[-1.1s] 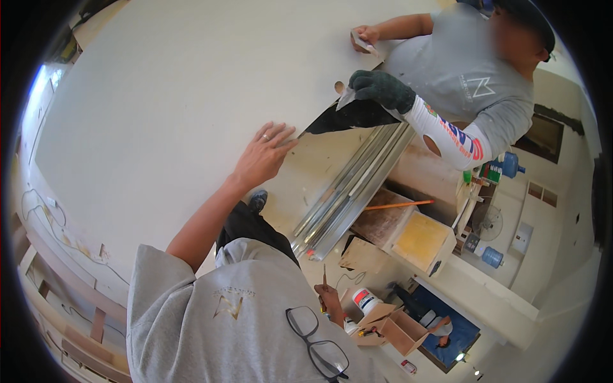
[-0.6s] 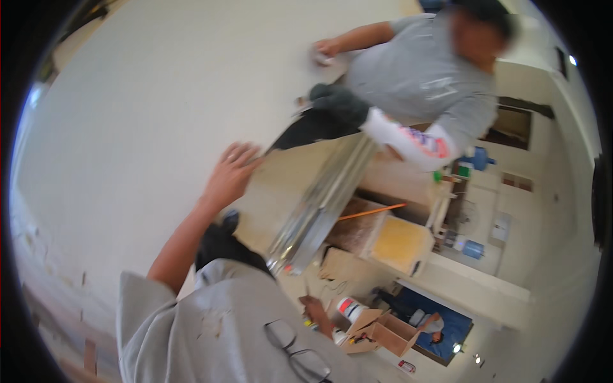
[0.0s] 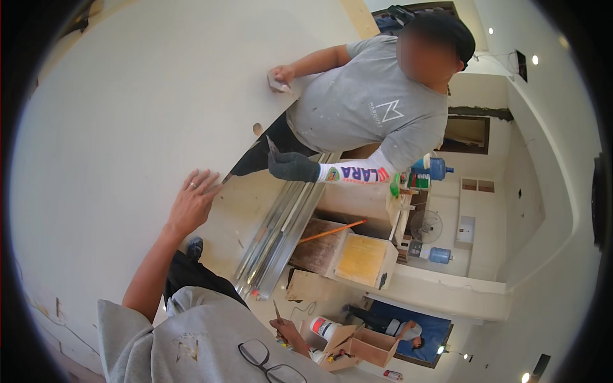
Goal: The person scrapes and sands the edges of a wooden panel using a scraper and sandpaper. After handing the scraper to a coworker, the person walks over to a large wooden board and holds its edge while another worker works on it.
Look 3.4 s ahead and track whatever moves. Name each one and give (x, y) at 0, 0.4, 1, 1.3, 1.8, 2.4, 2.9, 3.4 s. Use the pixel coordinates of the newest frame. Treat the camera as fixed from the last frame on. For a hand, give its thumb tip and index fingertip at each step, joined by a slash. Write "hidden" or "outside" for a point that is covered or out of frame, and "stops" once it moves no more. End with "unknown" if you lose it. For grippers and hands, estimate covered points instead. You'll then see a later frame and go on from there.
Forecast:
thin pointed hand tool: (278, 314) (276, 316) (271, 319) (263, 326) (252, 340) (251, 339) (214, 338) (184, 362)
left hand: (209, 198)/(220, 186) (211, 195)/(222, 182) (208, 194)/(221, 181) (207, 194)/(220, 181) (205, 192)/(219, 180) (199, 223)/(217, 210) (279, 296)/(285, 298) (248, 300)/(252, 299)
right hand: (271, 321)/(273, 326) (270, 324)/(271, 327) (263, 326)/(263, 331) (256, 333)/(256, 337) (245, 347)/(243, 350) (242, 345)/(240, 347) (209, 332)/(204, 332) (184, 360)/(178, 357)

